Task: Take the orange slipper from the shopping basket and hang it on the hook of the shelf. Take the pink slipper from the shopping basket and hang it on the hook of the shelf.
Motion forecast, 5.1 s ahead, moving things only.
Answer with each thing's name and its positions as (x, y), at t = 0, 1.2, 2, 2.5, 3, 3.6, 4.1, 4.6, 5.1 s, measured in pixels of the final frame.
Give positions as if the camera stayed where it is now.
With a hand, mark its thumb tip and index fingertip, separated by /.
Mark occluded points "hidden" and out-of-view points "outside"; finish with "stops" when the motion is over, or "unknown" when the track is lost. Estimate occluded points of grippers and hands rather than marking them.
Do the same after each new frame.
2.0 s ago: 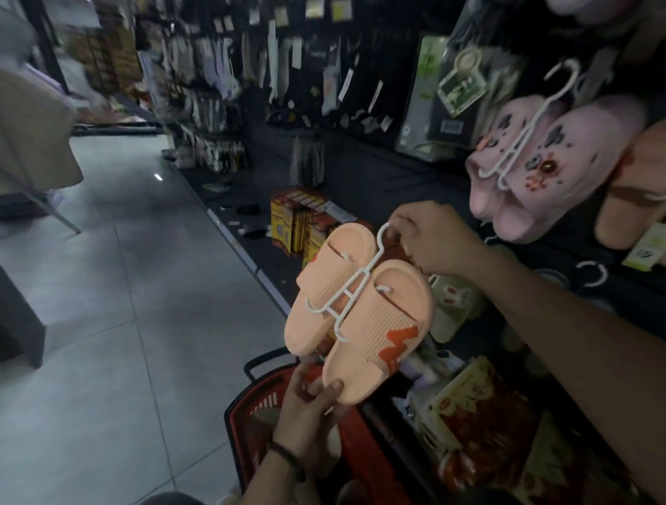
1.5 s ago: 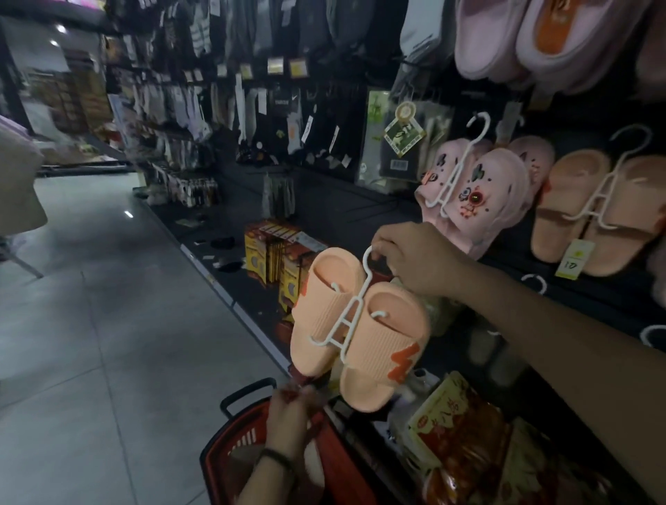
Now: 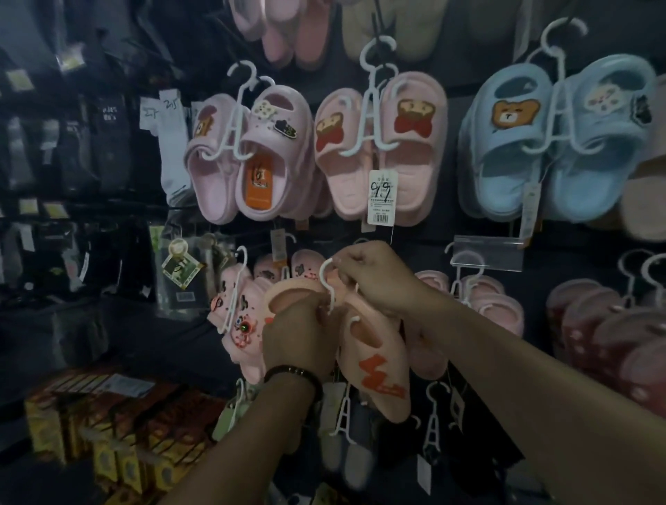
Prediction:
orange slipper pair on hanger: (349, 344) (364, 318) (352, 316) (352, 316) hidden hidden hidden hidden hidden
left hand: (341, 304)/(333, 305) (344, 265)/(346, 279) (306, 363)/(305, 370) outside outside outside outside outside outside
right hand: (339, 257)/(338, 277) (384, 283)/(379, 263) (334, 348)/(335, 343) outside outside outside outside outside outside

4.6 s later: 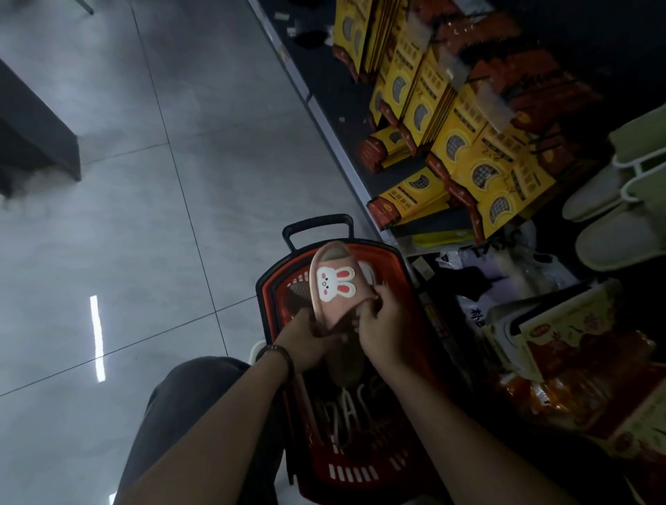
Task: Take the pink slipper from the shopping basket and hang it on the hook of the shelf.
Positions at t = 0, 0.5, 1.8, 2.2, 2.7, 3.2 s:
pink bunny slipper: (339, 302) (300, 310) (293, 313) (301, 342) (306, 390) (296, 368)
pink bunny slipper: (366, 275) (362, 307) (359, 300) (363, 330) (362, 354) (356, 348)
left hand: (346, 339)/(324, 319) (309, 320)/(295, 319) (296, 312)/(284, 308) (320, 346)/(307, 339) (329, 444)/(325, 402) (313, 411)/(313, 377)
right hand: (366, 299)/(366, 283) (365, 291)/(374, 274) (359, 309)/(363, 288) (385, 386)/(377, 350) (365, 412)/(371, 406) (345, 423)/(357, 412)

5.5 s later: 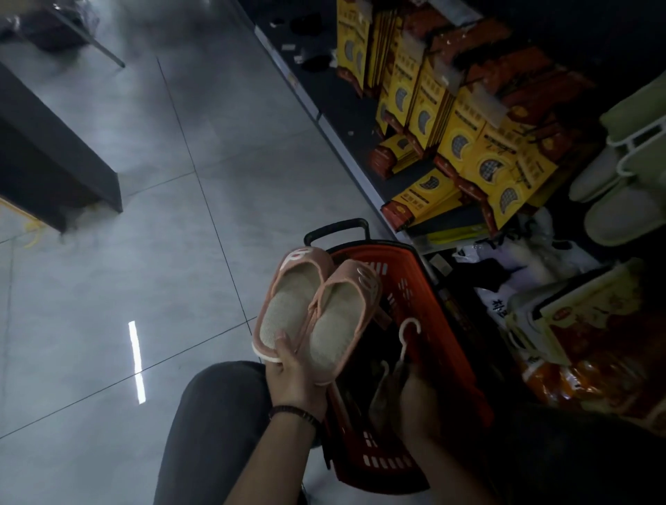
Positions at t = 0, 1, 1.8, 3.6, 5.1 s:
pink bunny slipper: (290, 304) (318, 317) (326, 326) (375, 304) (586, 118)
pink bunny slipper: (340, 321) (386, 301) (370, 380) (441, 352) (608, 194)
white plastic hanger: (399, 359) (360, 320) (373, 321) (423, 294) (626, 121)
left hand: (281, 332)/(297, 329) (316, 382)/(328, 370) (317, 406)/(325, 387) (334, 352)/(381, 361) (645, 157)/(647, 162)
right hand: (387, 373)/(393, 375) (363, 345)/(367, 364) (381, 354)/(389, 367) (578, 218)/(553, 257) outside

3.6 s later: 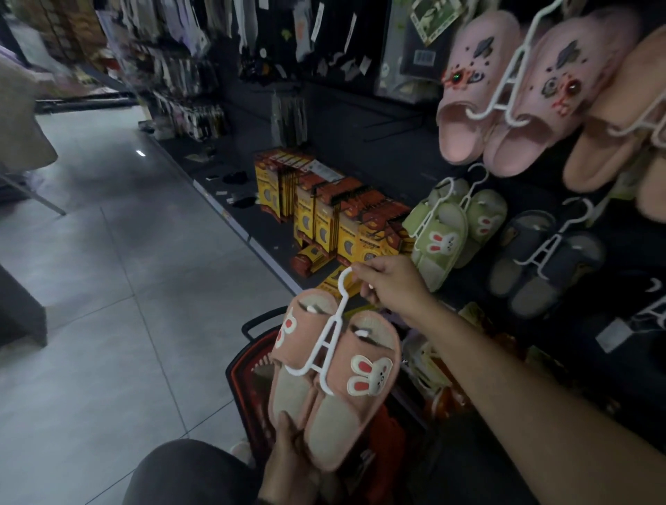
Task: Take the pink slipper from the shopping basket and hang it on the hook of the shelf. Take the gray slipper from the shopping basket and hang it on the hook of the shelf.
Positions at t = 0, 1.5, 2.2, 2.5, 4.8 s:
pink bunny slipper: (298, 356) (397, 223) (400, 239) stops
pink bunny slipper: (354, 387) (428, 260) (432, 258) stops
white plastic hanger: (328, 338) (411, 223) (416, 234) stops
left hand: (266, 380)/(301, 384) (408, 240)/(411, 242) (397, 259)/(399, 265) (360, 287)/(365, 295) (293, 392)/(280, 383)
right hand: (356, 264)/(354, 282) (450, 179)/(438, 186) (440, 220)/(439, 224) (389, 275)/(390, 283) (317, 430)/(316, 442)

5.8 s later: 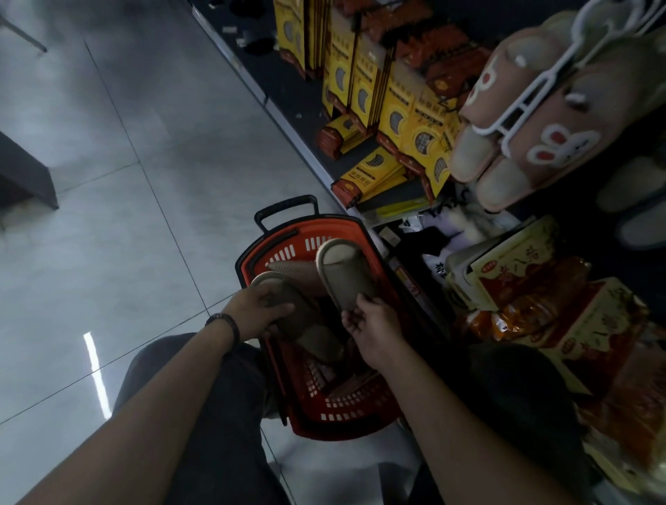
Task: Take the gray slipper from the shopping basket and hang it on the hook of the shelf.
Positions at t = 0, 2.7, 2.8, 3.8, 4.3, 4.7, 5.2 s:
gray bear slipper: (300, 318) (293, 308) (294, 306) (340, 360) (340, 381) (350, 375) (359, 345)
gray bear slipper: (348, 281) (292, 257) (291, 255) (325, 284) (311, 272) (316, 263) (334, 238)
white plastic hanger: hidden hidden hidden (403, 347) (400, 376) (393, 367) (380, 321)
left hand: (293, 306)/(286, 290) (268, 264)/(273, 273) (269, 261)/(274, 270) (292, 298)/(300, 313) (315, 320)/(326, 332) (297, 295)/(324, 314) (285, 275)/(310, 284)

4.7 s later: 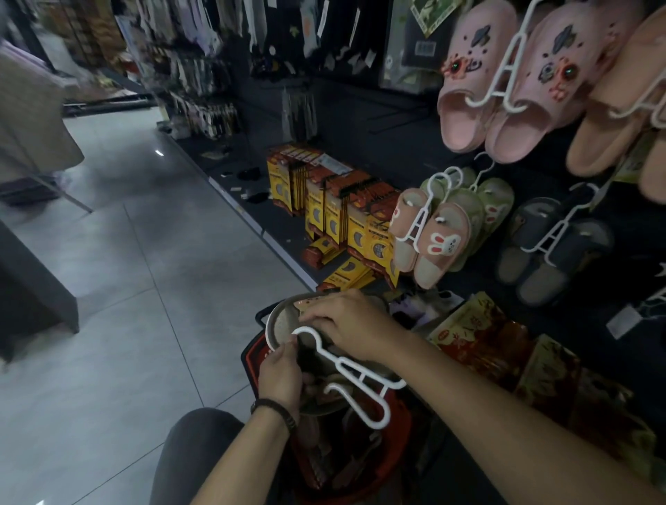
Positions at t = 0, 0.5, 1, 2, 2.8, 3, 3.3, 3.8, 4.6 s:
gray bear slipper: (328, 387) (332, 368) (337, 358) (350, 357) (328, 329) (327, 321) (356, 315) (452, 316) (510, 296)
gray bear slipper: (302, 315) (312, 301) (328, 293) (342, 288) (378, 287) (384, 295) (420, 304) (506, 349) (561, 304)
white plastic hanger: (352, 372) (342, 346) (355, 311) (344, 319) (364, 297) (365, 297) (396, 304) (473, 311) (534, 274)
left hand: (291, 336)/(309, 347) (284, 325)/(299, 331) (273, 304)/(306, 319) (304, 299)/(338, 316) (367, 257)/(357, 269) (376, 236)/(353, 255) (412, 243)/(389, 264) (508, 261)/(489, 268) (534, 258)/(532, 255)
right hand: (310, 318)/(300, 314) (367, 354)/(361, 354) (387, 300)/(378, 311) (375, 285)/(360, 304) (405, 295)/(362, 316) (400, 305)/(374, 331) (428, 290)/(439, 288) (489, 275)/(507, 298) (557, 238)/(574, 264)

